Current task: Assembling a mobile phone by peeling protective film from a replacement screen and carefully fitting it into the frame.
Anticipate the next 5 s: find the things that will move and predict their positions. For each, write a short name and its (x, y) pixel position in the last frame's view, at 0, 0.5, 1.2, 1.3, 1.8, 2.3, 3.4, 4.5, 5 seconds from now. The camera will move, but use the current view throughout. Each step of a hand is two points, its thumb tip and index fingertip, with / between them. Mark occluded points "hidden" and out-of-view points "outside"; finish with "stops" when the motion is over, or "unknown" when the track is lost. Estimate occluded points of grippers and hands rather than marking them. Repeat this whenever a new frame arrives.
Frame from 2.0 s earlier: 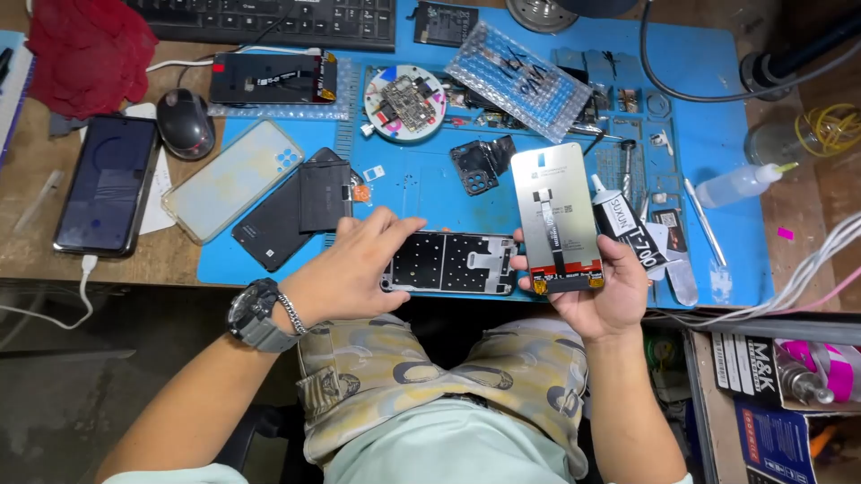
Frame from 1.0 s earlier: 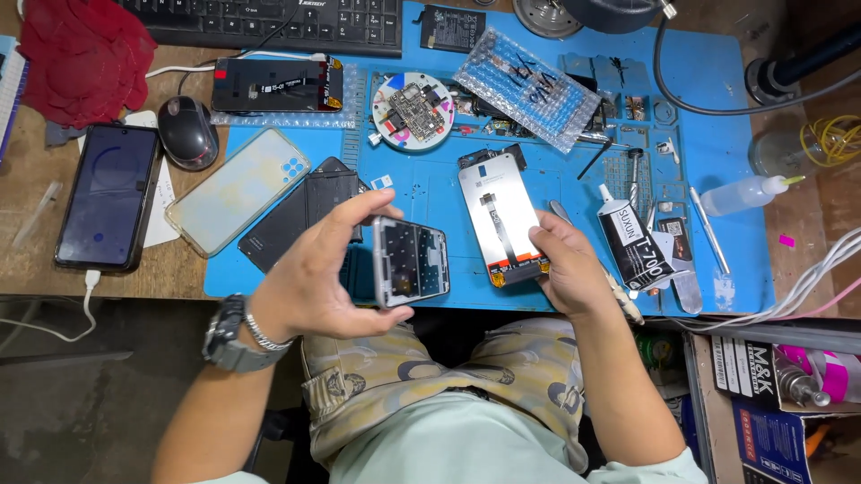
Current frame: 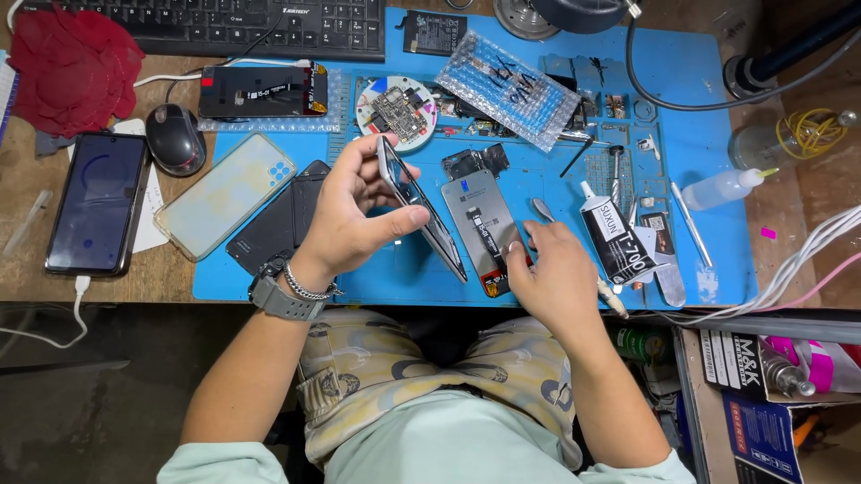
phone frame with black dotted plate: (421, 208) (497, 195) (495, 228) (495, 236) (469, 287) (455, 272) (406, 246) (360, 230) (348, 231)
left hand: (423, 220)/(393, 143) (505, 153)/(453, 112) (435, 244)/(450, 252) (442, 258)/(439, 264) (457, 251)/(462, 250) (433, 237)/(440, 246) (387, 260)/(410, 212) (357, 246)/(358, 213) (307, 214)/(330, 209)
right hand: (517, 246)/(527, 227) (538, 244)/(483, 198) (556, 235)/(467, 226) (548, 237)/(459, 234) (503, 257)/(437, 274) (508, 266)/(442, 258) (418, 295)/(411, 269) (497, 232)/(507, 211) (507, 236)/(503, 214)

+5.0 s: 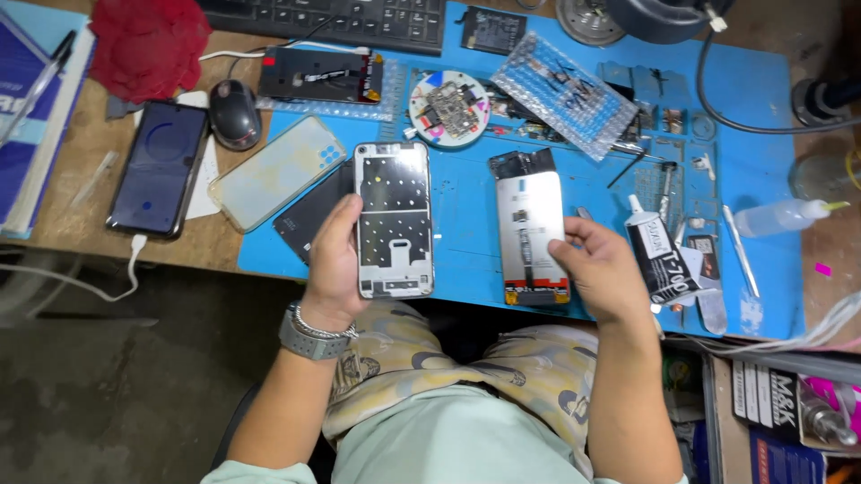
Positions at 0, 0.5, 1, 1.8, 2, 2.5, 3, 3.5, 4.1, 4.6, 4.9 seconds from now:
phone frame with black dotted plate: (394, 221) (344, 199) stops
silver-backed replacement screen with flex cable: (533, 238) (515, 246) (524, 241) (517, 237) (501, 241) (485, 264) (510, 275) (528, 277) (537, 291) (530, 278) (530, 268)
metal tweezers: (679, 234) (679, 234) (679, 234) (692, 224) (686, 234) (635, 259) (540, 305) (542, 306) (544, 308) (539, 301) (539, 296)
left hand: (359, 200)/(381, 197) (316, 176)/(322, 171) (331, 183)/(312, 172) (482, 258)/(489, 248) (482, 262)/(491, 245) (472, 267)/(483, 255) (486, 300)/(487, 282) (489, 301)/(495, 288) (489, 307)/(500, 294) (485, 299)/(495, 289) (487, 293)/(493, 281)
right hand: (552, 243)/(549, 221) (536, 251)/(532, 231) (526, 254)/(516, 234) (676, 233)/(690, 237) (691, 219)/(686, 227) (657, 254)/(641, 229) (584, 327)/(547, 310) (597, 338)/(561, 309) (591, 328)/(568, 317) (586, 317)/(562, 305) (590, 322)/(557, 299)

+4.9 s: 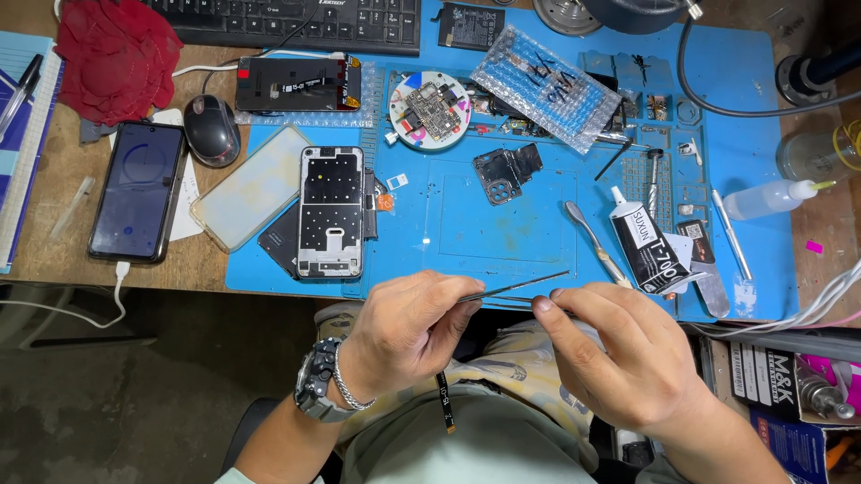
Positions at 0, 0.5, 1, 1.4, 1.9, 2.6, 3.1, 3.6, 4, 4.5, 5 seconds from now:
silver-backed replacement screen with flex cable: (506, 288) (515, 303) (514, 295) (507, 288) (512, 291) (515, 294) (511, 286) (504, 278) (509, 287) (516, 294) (520, 304)
left hand: (473, 302)/(478, 290) (473, 307)/(484, 296) (478, 307)/(486, 295) (474, 301)/(482, 289) (476, 305)/(482, 293) (477, 309)/(487, 295) (477, 304)/(485, 291) (473, 297)/(480, 281) (476, 301)/(484, 288) (481, 307)/(485, 292) (481, 311)/(492, 302)

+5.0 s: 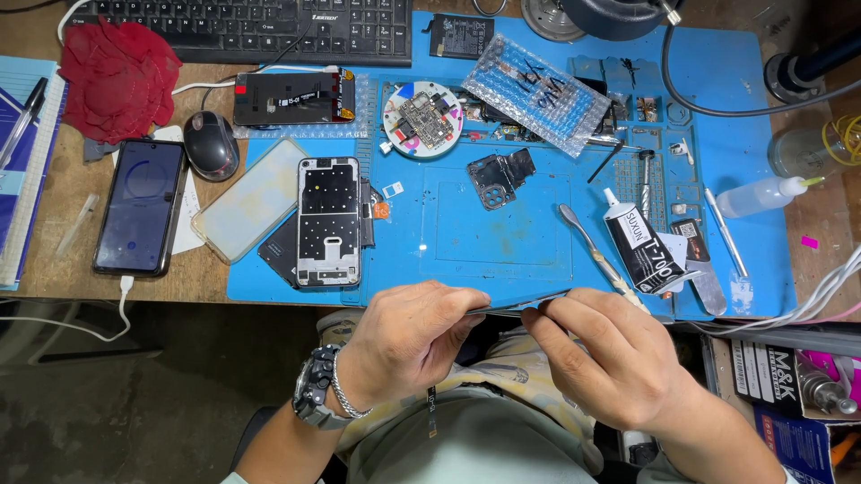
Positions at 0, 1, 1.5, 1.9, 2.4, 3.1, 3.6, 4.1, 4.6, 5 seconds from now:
silver-backed replacement screen with flex cable: (511, 305) (500, 292) (503, 292) (509, 300) (510, 303) (496, 292) (472, 282) (486, 281) (496, 268) (499, 268)
metal tweezers: (517, 315) (516, 311) (515, 311) (515, 314) (513, 316) hidden hidden (545, 319) (546, 319) (549, 326)
left hand: (473, 313)/(484, 304) (473, 309)/(481, 293) (472, 310)/(479, 297) (473, 314)/(482, 300) (473, 316)/(483, 305) (467, 308)/(478, 292) (447, 297)/(452, 275) (463, 295)/(462, 272) (464, 260)/(471, 255) (481, 268)/(464, 259)
right hand: (554, 329)/(535, 316) (560, 329)/(535, 316) (563, 321)/(534, 313) (558, 323)/(532, 314) (554, 325)/(530, 316) (558, 318)/(526, 302) (542, 305)/(566, 265) (503, 301)/(500, 304) (504, 285)/(502, 291) (507, 287)/(503, 289)

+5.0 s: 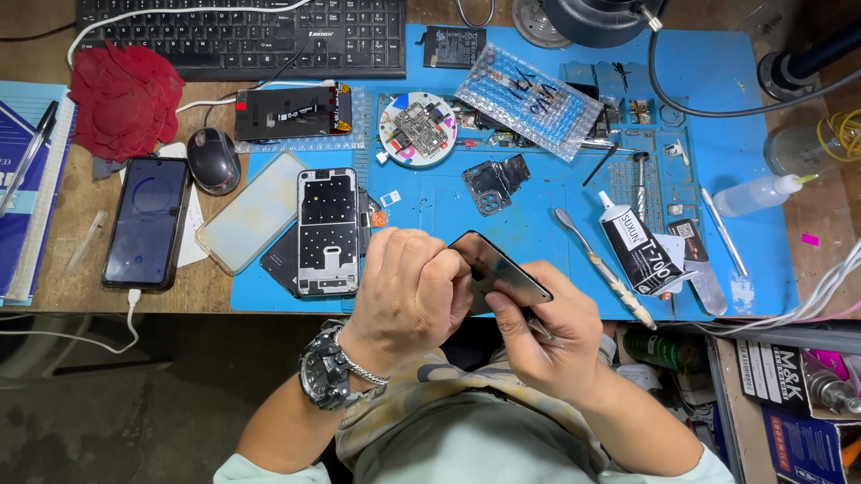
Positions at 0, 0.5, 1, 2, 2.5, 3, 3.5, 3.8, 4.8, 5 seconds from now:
silver-backed replacement screen with flex cable: (490, 273) (494, 269) (501, 276) (503, 270) (502, 271) (481, 299) (461, 279) (459, 279) (486, 309) (491, 309)
metal tweezers: (541, 329) (539, 331) (551, 340) (558, 338) (555, 340) (555, 317) (544, 300) (511, 299) (526, 319) (528, 319)
left hand: (471, 274)/(454, 265) (470, 266)/(457, 262) (470, 271)/(479, 263) (481, 269)/(483, 251) (487, 281)/(477, 269) (466, 287)/(474, 272) (437, 252)/(456, 220) (440, 274)/(446, 268) (463, 332)/(481, 298) (466, 331)/(485, 300)
right hand: (498, 292)/(494, 293) (499, 299)/(501, 283) (510, 304)/(513, 293) (514, 296)/(517, 285) (511, 301)/(514, 294) (511, 299)/(506, 311) (530, 306)/(536, 288) (510, 309)/(518, 287) (528, 316)/(523, 310) (528, 316)/(522, 314)

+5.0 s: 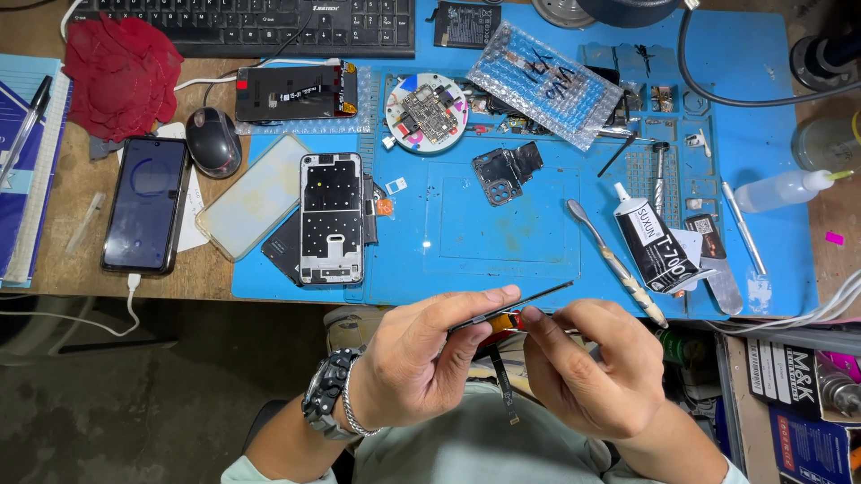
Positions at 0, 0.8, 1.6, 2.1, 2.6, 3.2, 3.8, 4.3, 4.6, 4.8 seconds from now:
metal tweezers: (541, 319) (552, 325) (556, 334) (556, 336) (552, 335) (534, 321) (539, 320) (555, 350) stops
left hand: (477, 332)/(498, 299) (479, 326)/(501, 300) (478, 326)/(500, 299) (478, 327)/(495, 298) (476, 326)/(489, 295) (464, 319)/(472, 288) (472, 333)/(493, 301) (474, 341)/(501, 312) stops
right hand: (541, 315)/(535, 314) (537, 312)/(527, 312) (538, 309)/(530, 317) (541, 309)/(533, 320) (534, 314)/(531, 321) (539, 313)/(538, 319) (530, 315)/(531, 320) (532, 325)/(530, 330) stops

